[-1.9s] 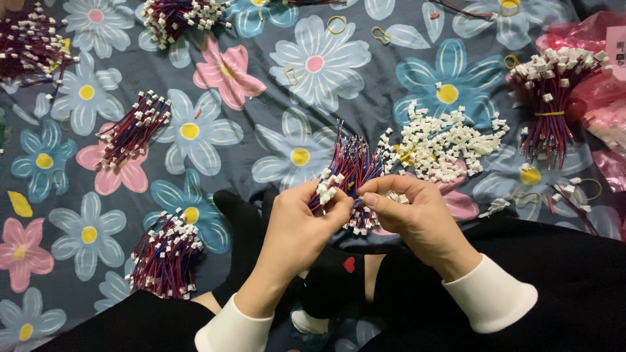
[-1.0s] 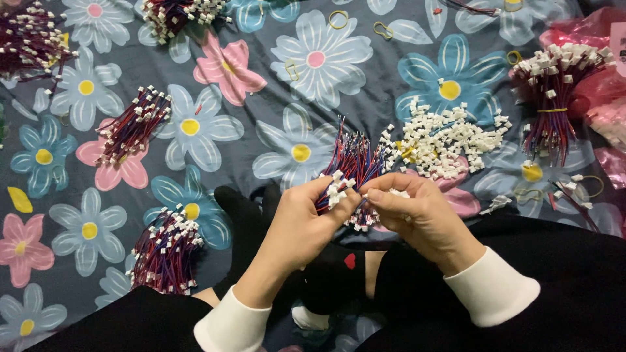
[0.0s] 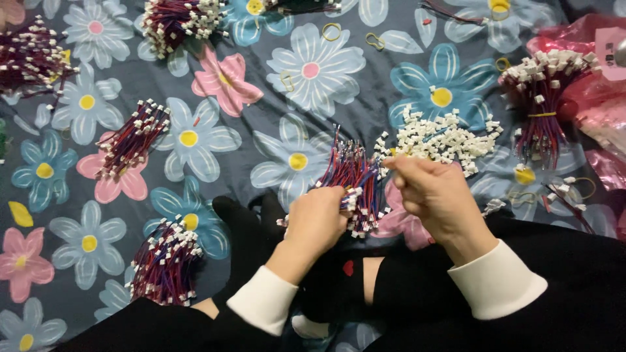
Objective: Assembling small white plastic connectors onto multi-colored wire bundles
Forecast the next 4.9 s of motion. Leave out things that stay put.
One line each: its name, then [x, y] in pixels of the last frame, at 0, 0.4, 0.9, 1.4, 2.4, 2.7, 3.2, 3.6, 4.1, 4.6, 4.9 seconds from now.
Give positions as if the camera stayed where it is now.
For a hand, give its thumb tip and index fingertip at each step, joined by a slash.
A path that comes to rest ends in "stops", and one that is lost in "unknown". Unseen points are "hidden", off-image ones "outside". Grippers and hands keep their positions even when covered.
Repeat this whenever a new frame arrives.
bunch of red and blue wires with white connectors: [349, 200] [331, 212] [321, 195] [313, 191] [328, 197] [328, 198] [327, 197] [326, 197] [322, 196] [330, 192] [328, 192]
left hand: [344, 210]/[340, 205] [362, 227]/[346, 230] [353, 203]/[347, 208] [346, 193]/[338, 202] [351, 204]/[335, 219] [351, 206]/[334, 222] [349, 205]/[335, 223] [351, 211]/[342, 224] [349, 211]/[343, 224] [350, 210]/[345, 218] [352, 205]/[348, 216]
right hand: [392, 159]/[384, 168] [356, 212]/[347, 216] [352, 214]/[347, 218] [348, 222]/[343, 223] [373, 185]/[364, 192] [368, 192]/[367, 202] [379, 188]/[351, 187] [371, 199]/[356, 189] stops

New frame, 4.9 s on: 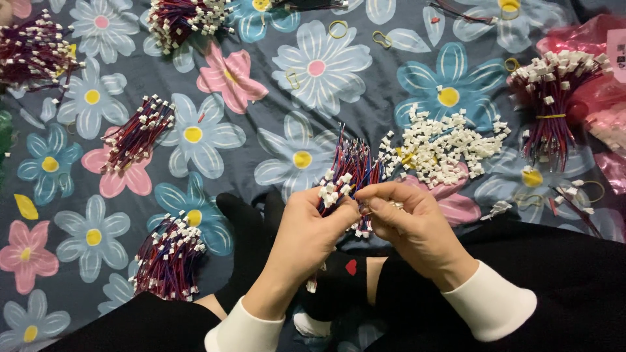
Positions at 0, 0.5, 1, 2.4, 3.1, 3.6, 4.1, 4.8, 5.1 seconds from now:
bunch of red and blue wires with white connectors: [333, 193] [338, 194] [329, 201] [342, 197] [324, 189] [332, 200] [305, 178] [318, 190] [337, 196]
handful of small white connectors: [395, 205] [396, 207] [398, 201] hidden hidden hidden hidden hidden [414, 197]
left hand: [357, 207]/[352, 218] [362, 202]/[356, 217] [365, 207]/[355, 226] [359, 210]/[350, 222] [358, 201]/[347, 213] [364, 213]/[358, 216] [330, 174]/[336, 194] [348, 187]/[346, 199] [361, 200]/[357, 209]
right hand: [372, 202]/[363, 194] [373, 200]/[363, 193] [375, 199]/[365, 191] [390, 176]/[377, 175] [345, 228]/[340, 228] [358, 228]/[352, 226] [343, 255]/[347, 260] [365, 198]/[360, 200] [380, 180]/[375, 174]

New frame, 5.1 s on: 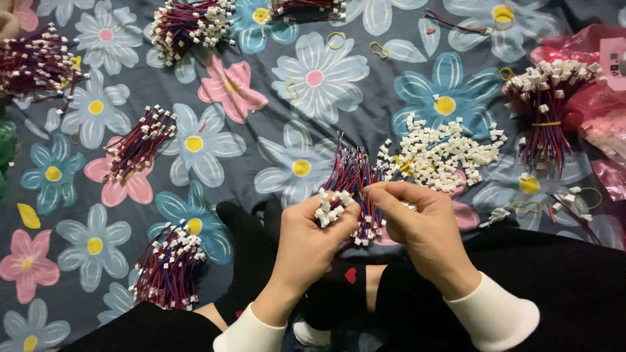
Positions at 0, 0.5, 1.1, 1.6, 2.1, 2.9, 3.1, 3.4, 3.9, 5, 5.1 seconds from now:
handful of small white connectors: [409, 207] [402, 206] [402, 207] [401, 208] [389, 211] [391, 227] [394, 228] [396, 222] [398, 212] stops
left hand: [356, 211]/[351, 220] [360, 216]/[353, 230] [359, 210]/[364, 220] [362, 214]/[363, 226] [367, 207]/[365, 217] [351, 220]/[345, 230] [354, 223]/[347, 234] [354, 229]/[350, 239] [352, 227]/[346, 241] [352, 219]/[345, 228] [350, 219]/[343, 228]
right hand: [374, 191]/[370, 185] [373, 195]/[365, 197] [373, 193]/[367, 194] [371, 194]/[365, 197] [387, 199]/[367, 180] [365, 210]/[351, 203] [369, 211]/[355, 203] [373, 207]/[359, 199] [370, 211]/[358, 200] [366, 211]/[355, 200] [363, 213]/[354, 201]

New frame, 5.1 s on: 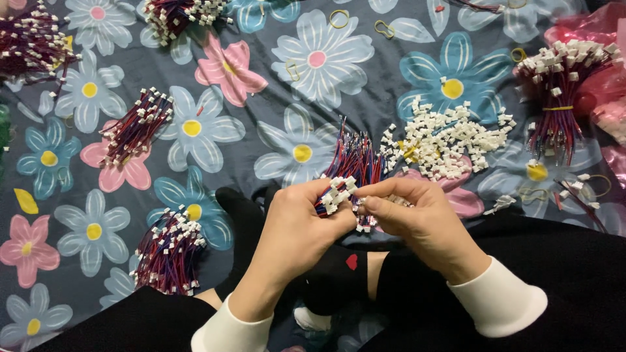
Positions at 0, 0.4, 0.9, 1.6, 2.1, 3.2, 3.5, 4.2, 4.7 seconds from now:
bunch of red and blue wires with white connectors: [336, 195] [332, 191] [333, 191] [331, 197] [336, 197] [310, 191] [318, 191] [328, 194] [371, 212]
handful of small white connectors: [399, 201] [395, 200] [393, 203] [394, 202] [388, 203] [397, 202] [396, 204] [398, 203] [430, 193]
left hand: [351, 206]/[344, 216] [351, 207]/[344, 215] [356, 207]/[347, 215] [351, 204]/[343, 213] [346, 207]/[340, 213] [348, 205]/[343, 206] [345, 214]/[342, 218] [360, 211]/[353, 215] [364, 223]/[364, 209]
right hand: [365, 200]/[356, 189] [363, 200]/[355, 188] [364, 204]/[356, 195] [363, 202]/[354, 192] [358, 200]/[352, 191] [368, 201]/[357, 191] [369, 205]/[356, 196] [368, 204]/[358, 197] [417, 149]/[401, 143]

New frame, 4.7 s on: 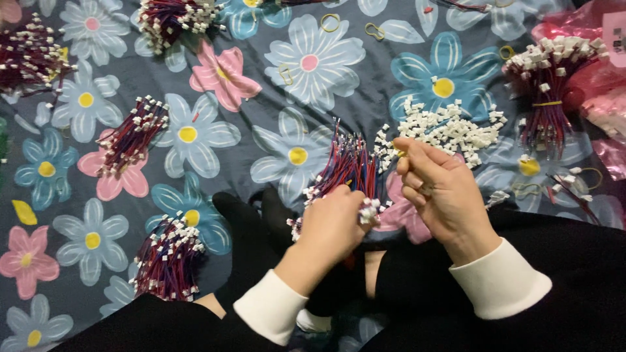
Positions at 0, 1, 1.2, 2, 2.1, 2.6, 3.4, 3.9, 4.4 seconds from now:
bunch of red and blue wires with white connectors: [367, 211] [320, 207] [323, 208] [321, 206] [323, 205] [317, 209] [317, 207] [312, 203] [313, 203]
handful of small white connectors: [424, 190] hidden hidden hidden hidden hidden hidden [389, 218] [393, 220]
left hand: [361, 222]/[361, 208] [350, 223]/[346, 223] [348, 226]/[342, 229] [342, 217]/[336, 225] [341, 217]/[334, 226] [347, 226]/[341, 230] [348, 214]/[342, 223] [347, 219]/[337, 227] [347, 220]/[339, 227]
right hand: [409, 147]/[394, 142] [350, 236]/[348, 243] [349, 240]/[346, 248] [349, 205]/[344, 195] [351, 199]/[347, 190] [353, 198]/[341, 199] [360, 194]/[352, 198] [362, 197]/[341, 183] [360, 198]/[348, 193]

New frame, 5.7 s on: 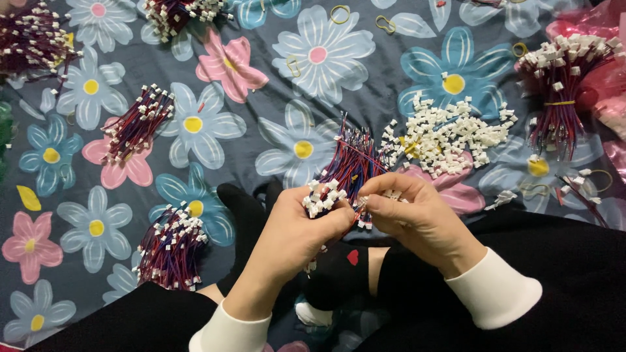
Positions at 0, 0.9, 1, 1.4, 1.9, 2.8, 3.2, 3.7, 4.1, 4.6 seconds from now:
left hand: [356, 217]/[347, 223] [353, 214]/[343, 222] [353, 214]/[342, 221] [351, 218]/[340, 225] [354, 222]/[342, 229] [350, 212]/[339, 219] [351, 210]/[341, 216] [351, 205]/[342, 209] [351, 204]/[337, 209] [350, 204]/[338, 212]

